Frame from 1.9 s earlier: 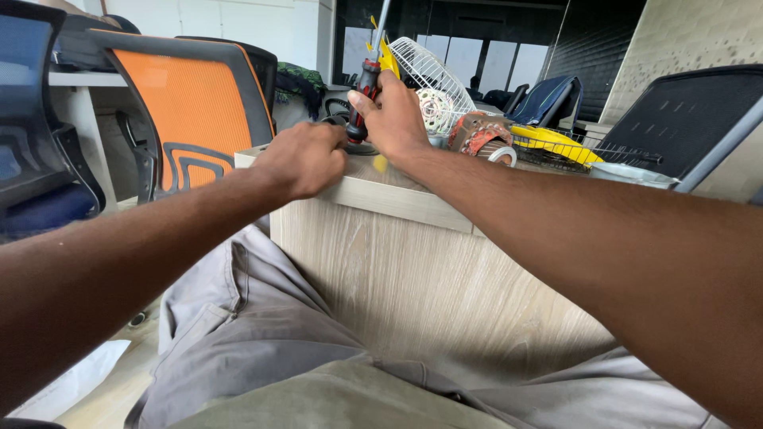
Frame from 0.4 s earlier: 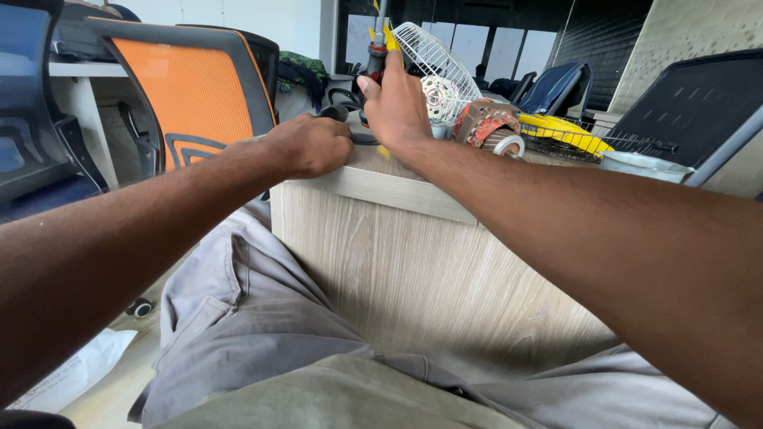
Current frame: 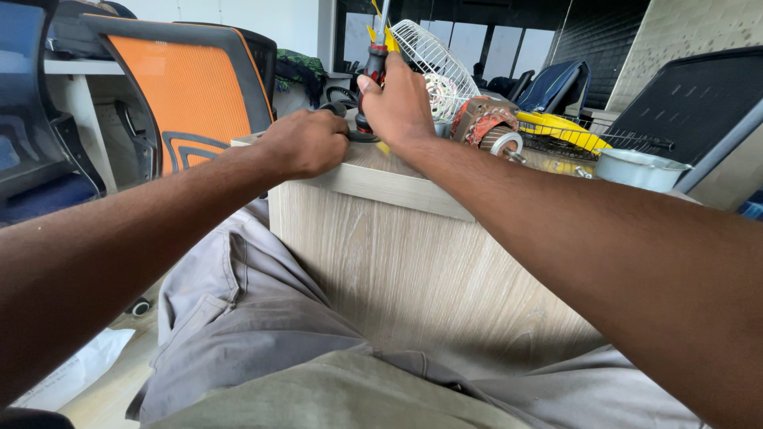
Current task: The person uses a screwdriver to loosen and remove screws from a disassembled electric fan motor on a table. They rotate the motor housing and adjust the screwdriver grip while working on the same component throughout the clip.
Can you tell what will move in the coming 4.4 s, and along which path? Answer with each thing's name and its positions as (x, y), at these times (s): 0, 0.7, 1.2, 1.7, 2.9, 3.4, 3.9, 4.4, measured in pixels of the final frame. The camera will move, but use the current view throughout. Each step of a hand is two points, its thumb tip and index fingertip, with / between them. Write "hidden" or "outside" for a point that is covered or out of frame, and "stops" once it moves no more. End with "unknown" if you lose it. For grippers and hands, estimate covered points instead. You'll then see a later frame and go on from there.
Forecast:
red and black screwdriver: (378, 52) (382, 59) (379, 59) (373, 60) (400, 52) (405, 51) (412, 48) (404, 60)
left hand: (335, 143)/(342, 141) (345, 134)/(346, 128) (354, 130)/(352, 123) (355, 135)/(349, 128) (363, 140)/(365, 140) (373, 141)/(363, 142) (340, 117)/(354, 123) (335, 129)/(366, 132)
right hand: (361, 79)/(380, 80) (366, 86)/(385, 87) (366, 87)/(381, 87) (362, 88)/(378, 84) (381, 77)/(397, 78) (384, 74)/(399, 77) (394, 75)/(413, 74) (387, 88)/(402, 88)

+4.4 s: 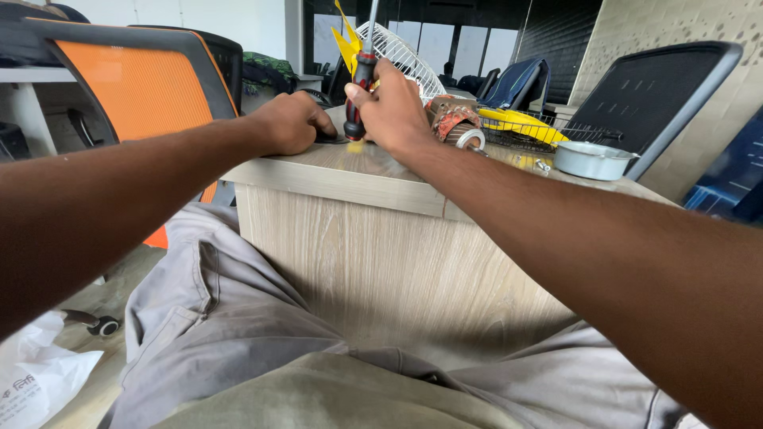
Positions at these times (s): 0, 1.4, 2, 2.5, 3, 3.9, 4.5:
red and black screwdriver: (366, 61) (347, 63) outside (547, 49) (522, 75) (500, 81) (505, 83)
left hand: (302, 132)/(334, 133) (324, 139)/(323, 136) (331, 140)/(331, 137) (325, 137)/(336, 138) (325, 139)/(336, 139) (350, 150)/(347, 153) (344, 144)/(329, 153)
right hand: (350, 89)/(366, 89) (331, 91)/(353, 91) (390, 9)/(409, 9) (522, 67)/(530, 81) (508, 89)/(515, 100) (491, 99)/(500, 106) (495, 98)/(500, 110)

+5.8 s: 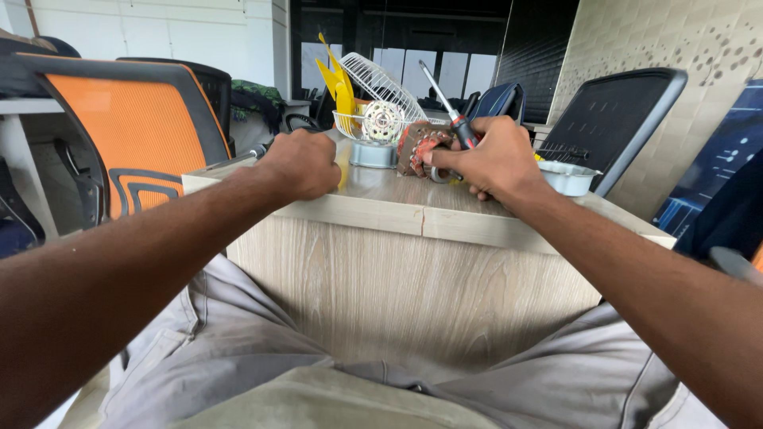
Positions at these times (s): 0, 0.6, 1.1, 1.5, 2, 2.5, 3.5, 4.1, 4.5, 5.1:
red and black screwdriver: (458, 122) (461, 127) (463, 128) (472, 121) (496, 111) (531, 99) (520, 112) (469, 127) stops
metal rotor with shaft: (439, 166) (440, 165) (448, 164) (453, 162) (468, 162) (479, 154) (466, 154) (431, 166) stops
left hand: (333, 170)/(323, 167) (341, 171)/(324, 173) (343, 173)/(334, 170) (422, 175)/(396, 154) (423, 164)/(396, 139) (414, 160)/(388, 143) (404, 119)/(411, 146) (408, 174)/(411, 157) (414, 185)/(417, 170) (425, 190)/(414, 177)
right hand: (428, 160)/(460, 160) (433, 172)/(465, 170) (442, 171)/(472, 172) (445, 163)/(479, 168) (459, 154)/(491, 166) (472, 142)/(492, 149) (473, 143)/(482, 145) (436, 150)/(442, 161) (437, 169)/(440, 158) (436, 172)/(439, 157)

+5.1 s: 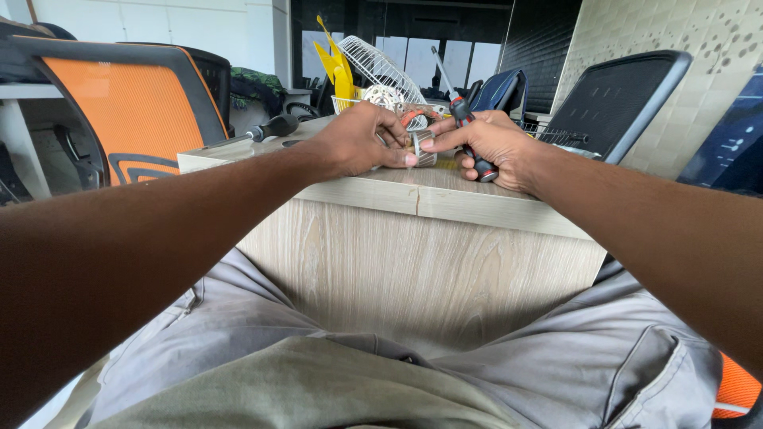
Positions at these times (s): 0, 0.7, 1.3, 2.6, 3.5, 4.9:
red and black screwdriver: (458, 105) (463, 90) (446, 100) (449, 98) (450, 101) (480, 94)
left hand: (416, 166)/(406, 154) (404, 166)/(400, 143) (409, 165)/(407, 140) (407, 157)/(404, 145) stops
right hand: (427, 148)/(431, 135) (440, 118)/(437, 117) (428, 129)/(430, 129) (429, 124)/(430, 124) (429, 126)/(432, 122) (452, 99)/(478, 124)

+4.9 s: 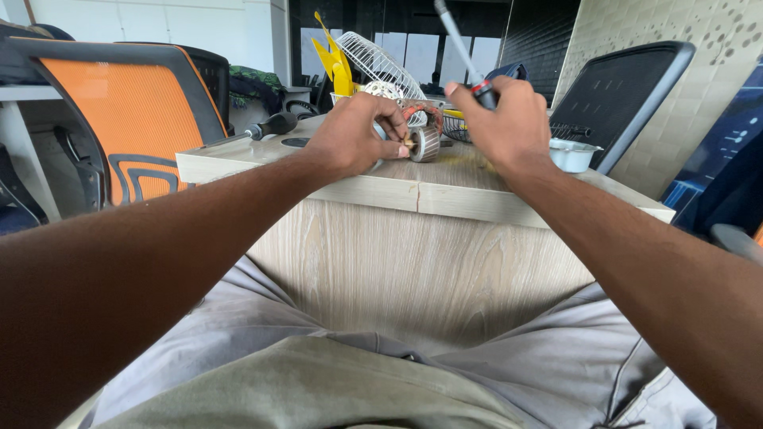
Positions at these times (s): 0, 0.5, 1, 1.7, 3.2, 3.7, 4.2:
metal rotor with shaft: (424, 144) (423, 144) (421, 144) (420, 146) (422, 123) stops
left hand: (404, 157)/(401, 141) (401, 155)/(401, 139) (398, 153)/(398, 131) (396, 155)/(395, 137) (395, 144)/(395, 129) (413, 150)/(410, 108) (408, 149)/(406, 111)
right hand: (454, 94)/(480, 120) (465, 119)/(483, 133) (471, 143)/(488, 136) (467, 148)/(477, 141) (439, 127)/(439, 129) (442, 121)/(440, 130) (443, 122)/(438, 127)

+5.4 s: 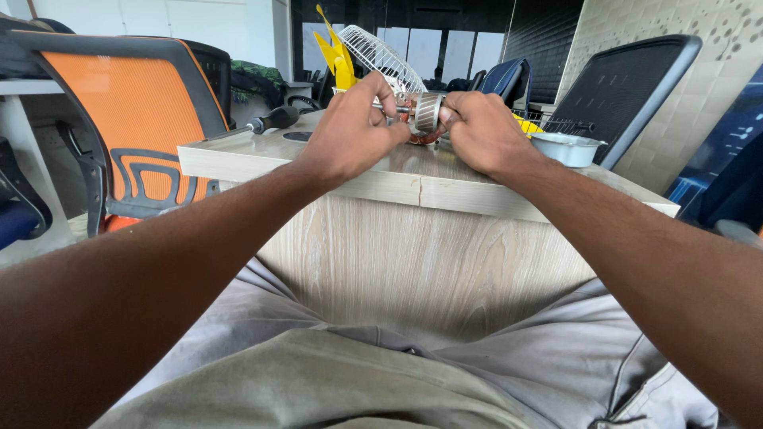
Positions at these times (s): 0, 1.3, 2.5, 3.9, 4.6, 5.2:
metal rotor with shaft: (428, 112) (426, 115) (430, 110) (437, 72) (415, 76) (387, 100)
left hand: (397, 136)/(389, 110) (398, 135)/(387, 114) (398, 121)/(386, 136) (454, 69)/(450, 106) (437, 68)/(429, 99) (401, 124)/(372, 100)
right hand: (445, 111)/(443, 120) (443, 114)/(439, 116) (446, 108)/(447, 122) (450, 87)/(437, 100) (416, 115)/(419, 123) (423, 131)/(432, 131)

